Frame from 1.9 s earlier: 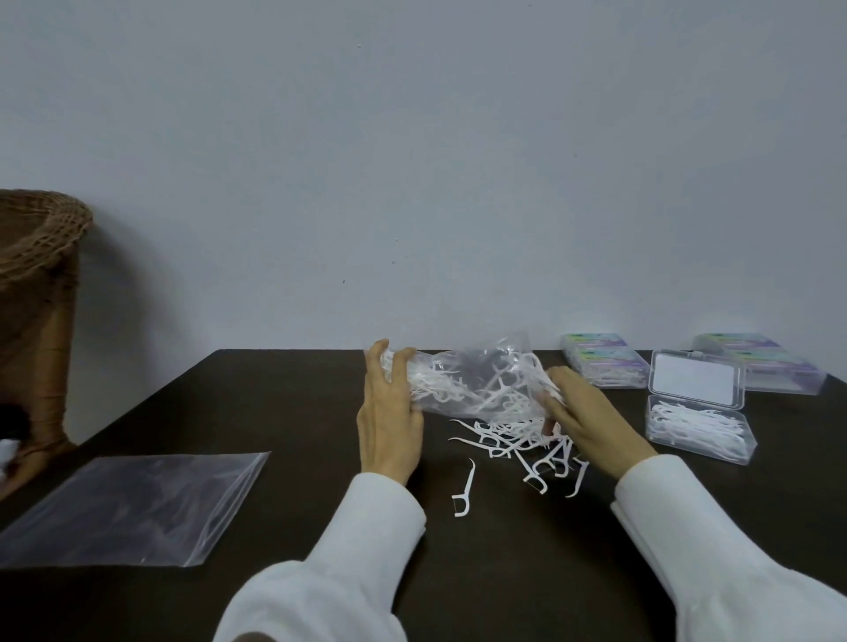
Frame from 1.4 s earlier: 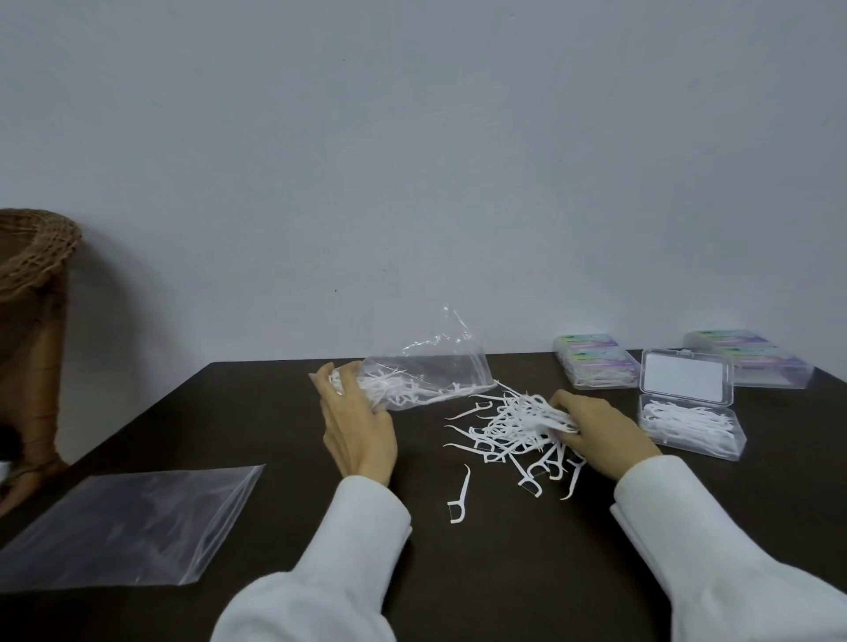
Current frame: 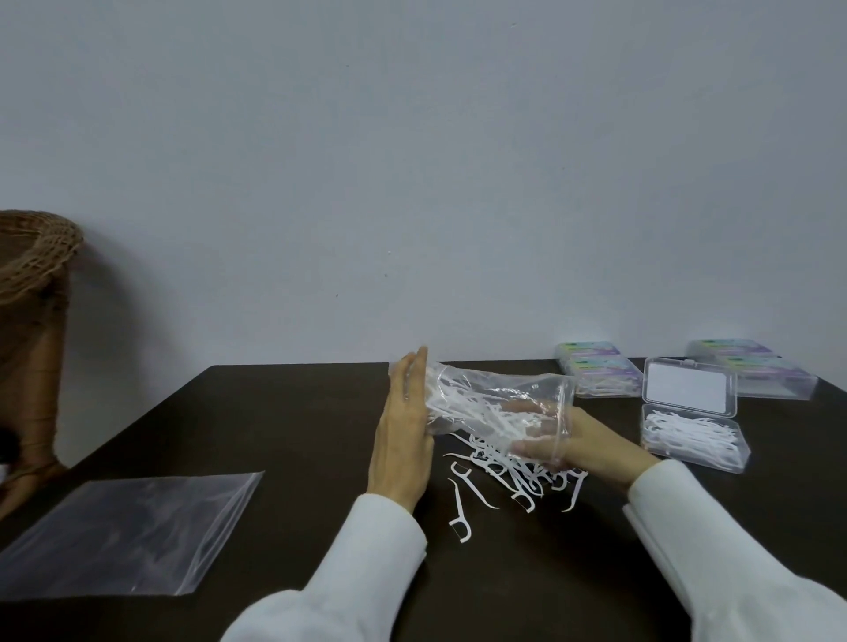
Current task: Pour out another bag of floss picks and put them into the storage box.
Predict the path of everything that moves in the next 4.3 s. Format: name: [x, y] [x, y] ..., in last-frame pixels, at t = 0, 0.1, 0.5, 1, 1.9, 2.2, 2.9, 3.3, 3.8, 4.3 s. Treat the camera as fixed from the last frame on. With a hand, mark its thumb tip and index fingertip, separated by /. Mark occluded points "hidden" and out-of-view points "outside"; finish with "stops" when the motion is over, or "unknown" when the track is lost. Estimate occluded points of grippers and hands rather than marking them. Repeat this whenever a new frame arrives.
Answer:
clear plastic zip bag: [492, 406] [493, 408] [495, 405] [475, 396] [425, 377] [429, 376] [496, 418] [485, 406] [421, 376] [413, 372]
left hand: [407, 424]/[422, 344] [410, 426]/[428, 347] [448, 423]/[427, 355] [411, 423]/[407, 360] [374, 408]/[358, 372] [382, 407]/[359, 371] [445, 425]/[438, 354] [426, 416]/[417, 356] [366, 408]/[345, 362] [368, 412]/[343, 374]
right hand: [501, 449]/[496, 408] [498, 453]/[498, 406] [491, 433]/[500, 419] [520, 420]/[522, 436] [527, 431]/[522, 414] [530, 408]/[515, 405] [491, 455]/[500, 453] [509, 426]/[516, 451] [541, 401]/[562, 433] [536, 422]/[534, 411]

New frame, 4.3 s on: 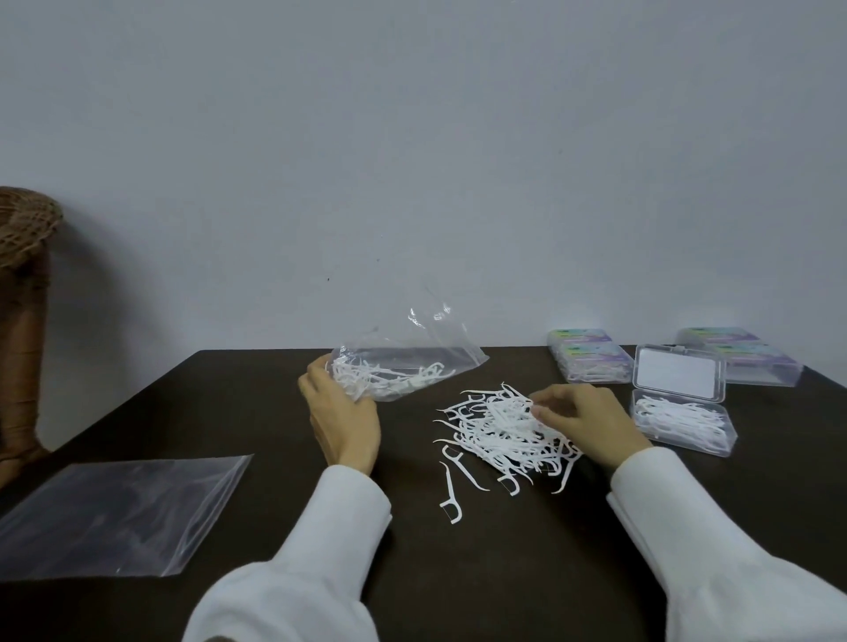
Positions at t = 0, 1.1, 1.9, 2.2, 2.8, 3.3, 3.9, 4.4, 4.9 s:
clear plastic zip bag: [405, 356] [454, 376] [476, 397] [476, 398] [466, 378] [427, 365] [391, 367] [429, 373] [465, 359]
left hand: [359, 395]/[334, 357] [407, 389]/[377, 353] [409, 374]/[405, 336] [414, 379]/[407, 337] [391, 375]/[387, 356] [361, 370]/[347, 360] [331, 380]/[318, 379] [370, 380]/[361, 383] [408, 379]/[383, 355]
right hand: [528, 406]/[525, 396] [498, 398]/[487, 381] [476, 430]/[482, 403] [474, 440]/[480, 415] [495, 395]/[489, 381] [502, 395]/[497, 401] [510, 431]/[511, 414] [497, 401]/[493, 393] [546, 382]/[542, 370]

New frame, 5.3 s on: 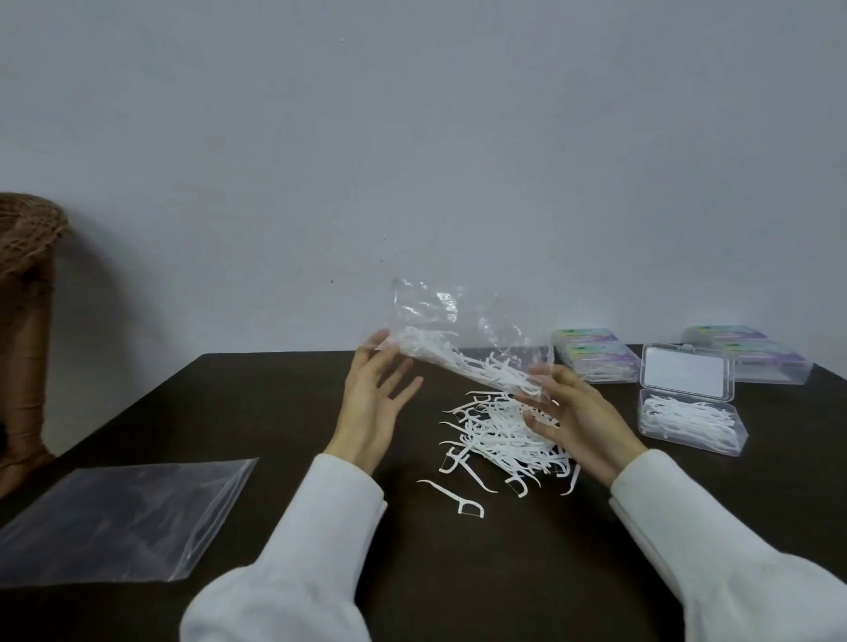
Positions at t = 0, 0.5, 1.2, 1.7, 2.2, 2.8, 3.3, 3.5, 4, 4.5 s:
clear plastic zip bag: [470, 340] [462, 347] [423, 342] [392, 349] [380, 346] [378, 340] [454, 333] [468, 324] [451, 310] [401, 311]
heap of white floss picks: [508, 439] [508, 439] [495, 421] [511, 423] [511, 429] [505, 465] stops
left hand: [404, 347]/[394, 330] [439, 360]/[424, 326] [405, 355]/[406, 335] [384, 362]/[383, 345] [371, 356]/[368, 337] [372, 352]/[368, 337] [417, 337]/[423, 312] [414, 323]/[432, 297] [393, 310]/[410, 280] [357, 316]/[368, 295]
right hand: [534, 379]/[523, 372] [523, 380]/[506, 361] [491, 417]/[484, 418] [523, 413]/[525, 401] [530, 426]/[511, 388] [506, 406]/[500, 369] [528, 375]/[486, 372] [526, 377]/[482, 382] [495, 383]/[467, 400] [498, 393]/[485, 395]

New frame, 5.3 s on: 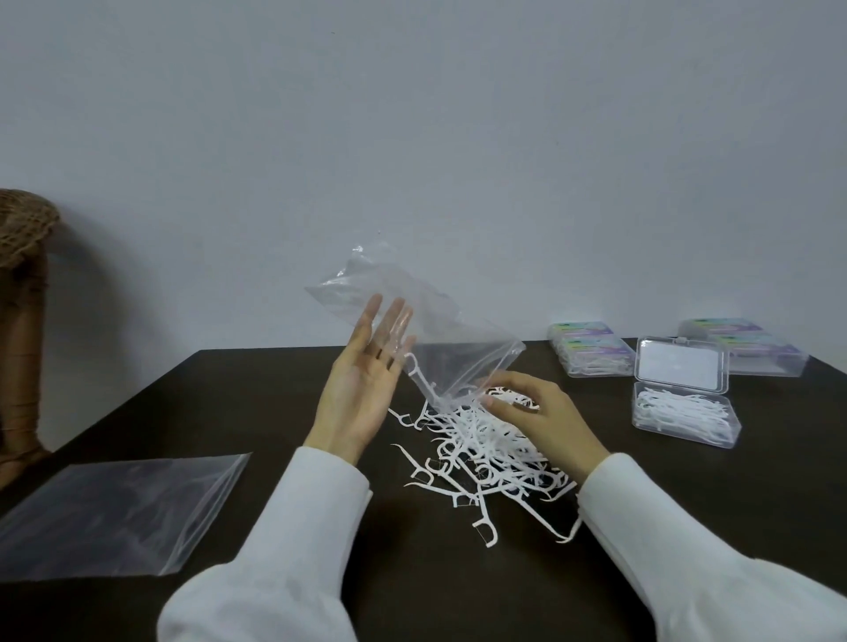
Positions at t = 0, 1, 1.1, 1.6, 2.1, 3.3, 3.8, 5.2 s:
clear plastic zip bag: [417, 324] [434, 336] [436, 339] [435, 337] [452, 346] [261, 406] [168, 483] [157, 494]
left hand: [371, 315]/[388, 293] [405, 345]/[405, 351] [406, 345]/[408, 355] [408, 352]/[412, 347] [367, 329]/[381, 335] [112, 444]/[123, 395] [5, 477]/[17, 427] [292, 431]/[295, 389]
right hand: [478, 394]/[472, 383] [485, 385]/[472, 365] [468, 424]/[464, 379] [488, 386]/[483, 378] [504, 395]/[509, 353] [309, 397]/[303, 356] [193, 477]/[224, 446] [293, 449]/[303, 402]

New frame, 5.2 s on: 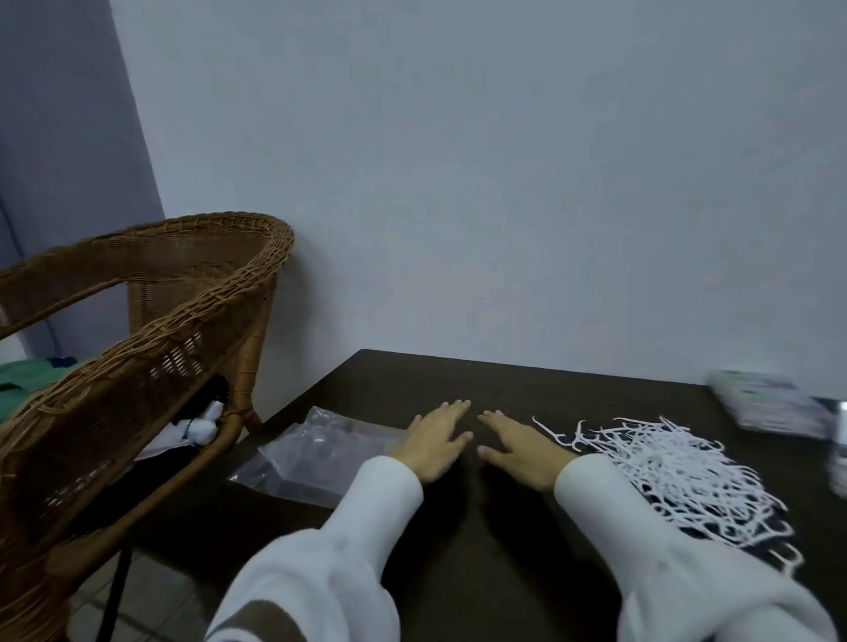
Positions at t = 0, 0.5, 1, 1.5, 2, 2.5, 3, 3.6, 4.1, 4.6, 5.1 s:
heap of white floss picks: [682, 479] [694, 487] [697, 468] [689, 465] [715, 454] stops
small tangle of white floss picks: hidden hidden hidden hidden [627, 438] [637, 413] [716, 383] [820, 407] [818, 408] [835, 412] [764, 414]
a few white floss picks: hidden hidden hidden hidden [732, 429] [786, 412] outside outside outside outside outside
left hand: [471, 429]/[469, 394] [697, 562]/[674, 436] [701, 485]/[687, 435] [637, 451]/[666, 421] [640, 442]/[636, 434] [645, 419]/[647, 409] [720, 389]/[713, 383] [842, 392]/[835, 385] [827, 400]/[822, 393] [846, 409]/outside [782, 413]/[772, 411]
right hand: [473, 445]/[475, 406] [680, 491]/[682, 425] [716, 492]/[720, 470] [698, 472]/[671, 427] [688, 450]/[686, 437] [732, 425]/[739, 418] [825, 415]/[821, 411] outside outside outside outside

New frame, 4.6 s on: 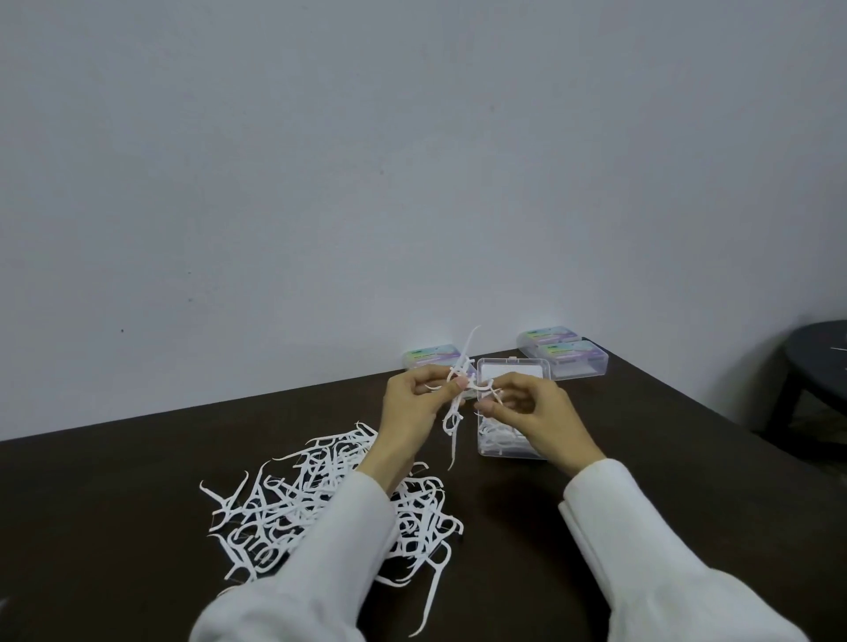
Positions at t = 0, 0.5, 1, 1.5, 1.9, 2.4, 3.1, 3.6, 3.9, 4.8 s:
small tangle of white floss picks: [461, 384] [424, 396] [411, 393] [436, 379] [438, 377] [468, 355] [461, 365] [468, 372] [468, 370] [501, 386]
left hand: [467, 378]/[467, 374] [434, 391]/[430, 390] [410, 387]/[406, 395] [435, 371]/[432, 363] [440, 372]/[438, 366] [473, 355]/[470, 348] [462, 367]/[462, 361] [466, 378]/[467, 371] [470, 378]/[471, 371] [498, 393]/[502, 369]
right hand: [475, 406]/[478, 388] [518, 403]/[497, 390] [538, 406]/[528, 391] [539, 401]/[536, 390] [549, 408]/[549, 399] [513, 391]/[513, 382] [484, 394]/[474, 387] [484, 412]/[468, 378] [479, 400]/[477, 394] [534, 397]/[532, 390]

